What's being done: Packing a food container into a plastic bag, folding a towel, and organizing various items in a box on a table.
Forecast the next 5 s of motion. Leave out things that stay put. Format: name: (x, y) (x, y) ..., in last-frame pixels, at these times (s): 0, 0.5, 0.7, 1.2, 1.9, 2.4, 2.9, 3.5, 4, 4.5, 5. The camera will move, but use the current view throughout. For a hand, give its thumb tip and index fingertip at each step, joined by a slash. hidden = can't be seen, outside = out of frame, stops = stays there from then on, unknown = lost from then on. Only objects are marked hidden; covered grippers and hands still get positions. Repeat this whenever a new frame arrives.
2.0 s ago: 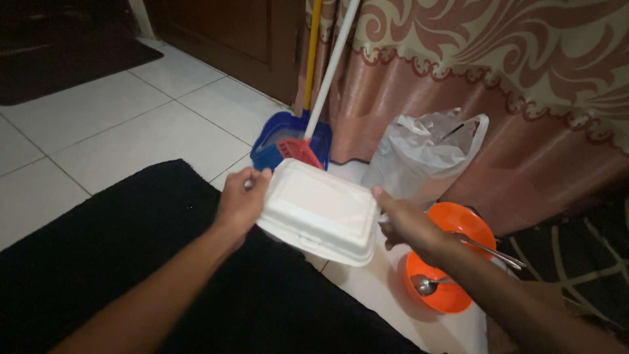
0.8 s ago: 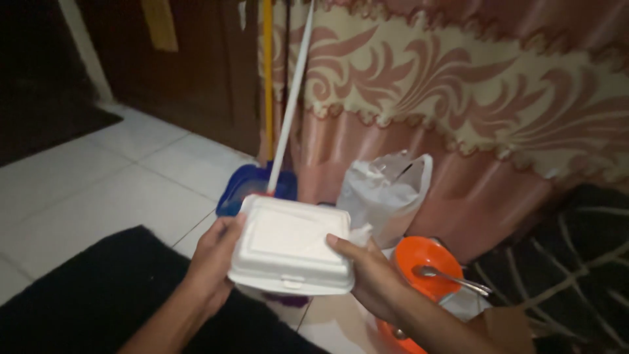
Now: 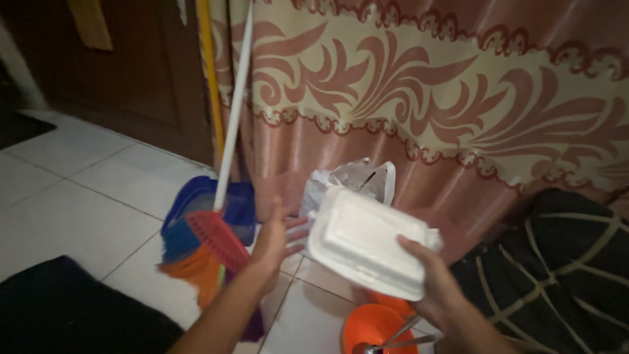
white foam food container: (371, 243) (408, 231) (417, 235) (419, 219) (365, 178) (262, 255) (239, 255) (227, 261) (223, 273) outside (160, 348)
white plastic bag: (346, 182) (346, 182) (349, 197) (342, 205) hidden outside outside hidden outside hidden hidden
left hand: (276, 201)/(298, 210) (337, 193)/(326, 182) (332, 191)/(316, 200) (320, 171)/(314, 180) (215, 212)/(203, 225) (139, 293)/(144, 296) (58, 313)/(79, 300) (129, 280)/(143, 256) (105, 269)/(128, 240) (90, 245)/(114, 220) (95, 255)/(130, 230)
right hand: (401, 241)/(384, 240) (435, 233)/(421, 232) (444, 238)/(430, 234) (448, 225)/(436, 219) (419, 178)/(390, 168) (284, 261)/(292, 231) (260, 258)/(275, 232) (248, 271)/(260, 236) (251, 274)/(265, 241) outside/(197, 288) (145, 345)/(180, 282)

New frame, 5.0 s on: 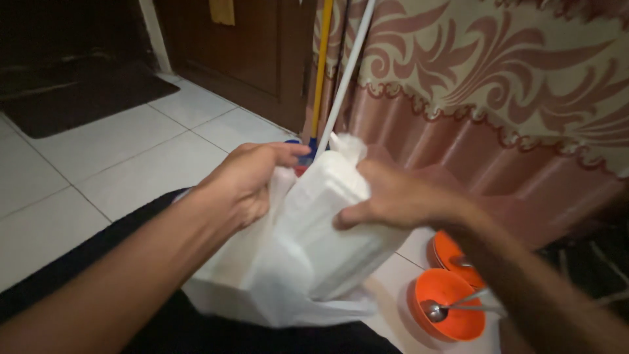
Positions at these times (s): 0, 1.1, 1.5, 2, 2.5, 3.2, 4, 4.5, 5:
white foam food container: (334, 231) (283, 245) (270, 254) (269, 213) (287, 247) (298, 249) (284, 294) (291, 279) (274, 272)
white plastic bag: (265, 275) (253, 311) (244, 311) (257, 285) (275, 292) (299, 291) (298, 312) (304, 303) (293, 311)
left hand: (293, 162)/(309, 151) (282, 268)/(286, 230) (257, 278)/(264, 237) (252, 222)/(240, 206) (267, 263)/(268, 238) (254, 277)/(270, 247) (236, 322)/(255, 285) (235, 309)/(276, 277) (238, 269)/(260, 242)
right hand: (336, 220)/(341, 194) (286, 269)/(284, 207) (319, 230)/(315, 225) (349, 206)/(338, 206) (345, 244)/(330, 229) (348, 268)/(363, 246) (303, 263)/(282, 257) (298, 255)/(294, 257) (299, 302)/(287, 243)

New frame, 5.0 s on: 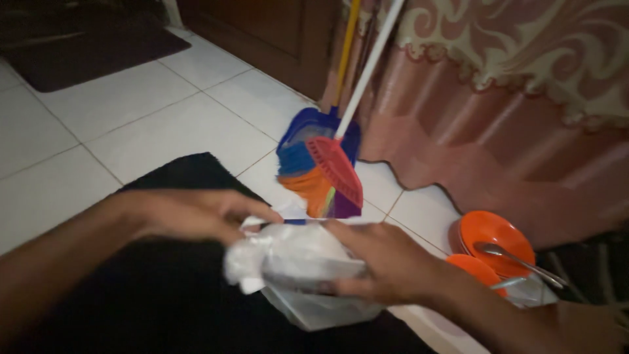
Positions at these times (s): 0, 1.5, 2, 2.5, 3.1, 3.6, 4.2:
white foam food container: (300, 258) (294, 255) (292, 258) (290, 257) (270, 268) (267, 276) (285, 281)
white plastic bag: (319, 300) (316, 298) (316, 298) (322, 301) (305, 302) stops
left hand: (261, 253)/(282, 222) (272, 233)/(274, 214) (266, 236)/(268, 212) (277, 205)/(280, 193) (258, 220)/(238, 232) (245, 220)/(235, 215) (259, 224)/(254, 229)
right hand: (327, 293)/(314, 226) (317, 282)/(291, 240) (305, 286)/(272, 231) (305, 289)/(280, 243) (273, 299)/(255, 248) (282, 305)/(257, 256) (304, 313)/(274, 259)

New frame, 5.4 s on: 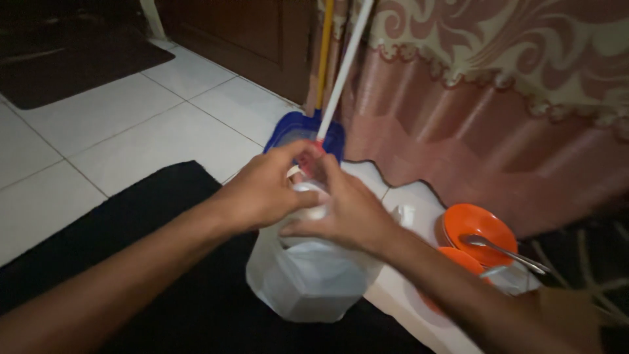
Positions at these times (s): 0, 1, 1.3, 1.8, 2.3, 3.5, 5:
white foam food container: (310, 221) (380, 186) (402, 159) (438, 93) (402, 110) (418, 112) (418, 112)
white plastic bag: (310, 270) (367, 255) (384, 216) (410, 154) (387, 152) (401, 152) (401, 152)
cardboard box of chocolate snacks: (565, 315) (565, 315) (565, 315) (565, 315) (565, 315) (565, 315) outside
left hand: (321, 197)/(320, 160) (397, 139)/(394, 145) (426, 109)/(420, 102) (444, 59)/(434, 56) (406, 102)/(399, 73) (431, 164)/(431, 168) outside/(615, 332)
right hand: (289, 237)/(302, 177) (490, 178)/(481, 159) (507, 143)/(500, 135) (493, 85)/(492, 79) (455, 116)/(456, 107) (606, 193)/(583, 196) outside/(628, 350)

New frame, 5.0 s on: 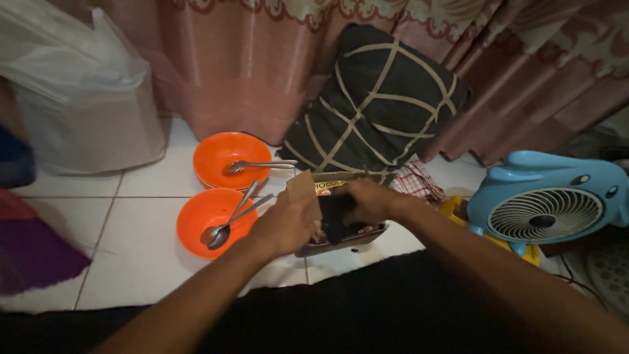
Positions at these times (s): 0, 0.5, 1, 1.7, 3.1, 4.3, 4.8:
red and white checkered towel: (415, 181) (415, 181) (415, 181) (415, 181) (386, 77) (199, 124) (154, 137)
small black cloth: (337, 214) (335, 140) (303, 155) (350, 185) (332, 215) stops
left hand: (317, 225)/(312, 195) (316, 154)/(311, 143) (295, 160)/(295, 155) (345, 176)/(344, 144) (307, 116)/(321, 144) (157, 86)/(190, 85) (125, 133)/(136, 126)
right hand: (350, 223)/(331, 200) (332, 150)/(332, 127) (398, 116)/(392, 119) (383, 204)/(386, 197) (436, 51)/(439, 46) (249, 101)/(220, 116) (197, 123)/(194, 119)

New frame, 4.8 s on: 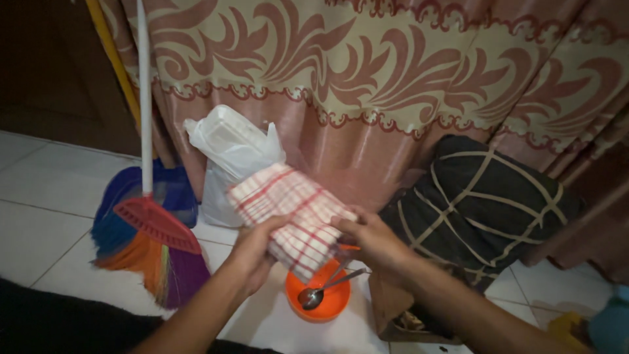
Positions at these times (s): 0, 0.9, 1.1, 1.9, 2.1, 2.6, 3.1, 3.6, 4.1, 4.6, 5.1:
red and white checkered towel: (292, 216) (239, 251) stops
small black cloth: (425, 314) (425, 314) (425, 314) (425, 314) (425, 314) (424, 326) (415, 311) (430, 279) (411, 280) (418, 311) (415, 311)
cardboard box of chocolate snacks: (413, 310) (413, 310) (413, 310) (411, 320) (415, 320) (422, 327) (419, 322) (432, 331) (432, 331) (422, 322) (407, 317)
left hand: (287, 217)/(288, 210) (284, 244)/(291, 248) (349, 273)/(354, 274) (381, 298)/(368, 296) (371, 307)/(365, 308) (381, 316)/(372, 308) (380, 316)/(368, 311) (382, 272)/(367, 254) (390, 277)/(388, 266) (385, 333)/(382, 296) (396, 351)/(390, 320)
right hand: (334, 219)/(328, 212) (404, 204)/(395, 204) (442, 231)/(436, 233) (464, 318)/(462, 316) (456, 311)/(463, 310) (435, 324)/(414, 309) (412, 342)/(400, 299) (436, 273)/(429, 264) (418, 275)/(405, 260) (414, 351)/(406, 303) (411, 321)/(405, 301)

